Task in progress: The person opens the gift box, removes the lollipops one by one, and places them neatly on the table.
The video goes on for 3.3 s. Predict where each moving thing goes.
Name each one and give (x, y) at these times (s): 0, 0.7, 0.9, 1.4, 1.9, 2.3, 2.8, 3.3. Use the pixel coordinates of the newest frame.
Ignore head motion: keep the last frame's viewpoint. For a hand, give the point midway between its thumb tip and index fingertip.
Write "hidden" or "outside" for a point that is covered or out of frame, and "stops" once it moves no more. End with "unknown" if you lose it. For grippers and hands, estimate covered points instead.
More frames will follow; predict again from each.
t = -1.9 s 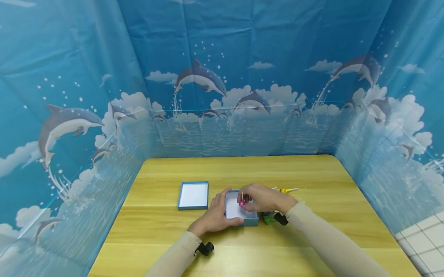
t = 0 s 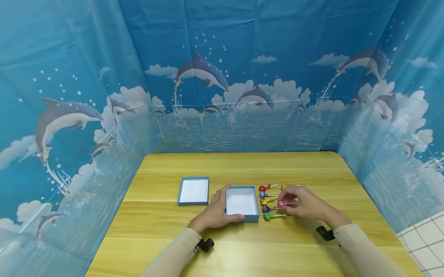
pink lollipop: (282, 203) (291, 217) stops
right hand: (287, 205) (296, 218) (296, 220) (297, 219) (298, 217) (297, 216) (297, 215) (294, 213)

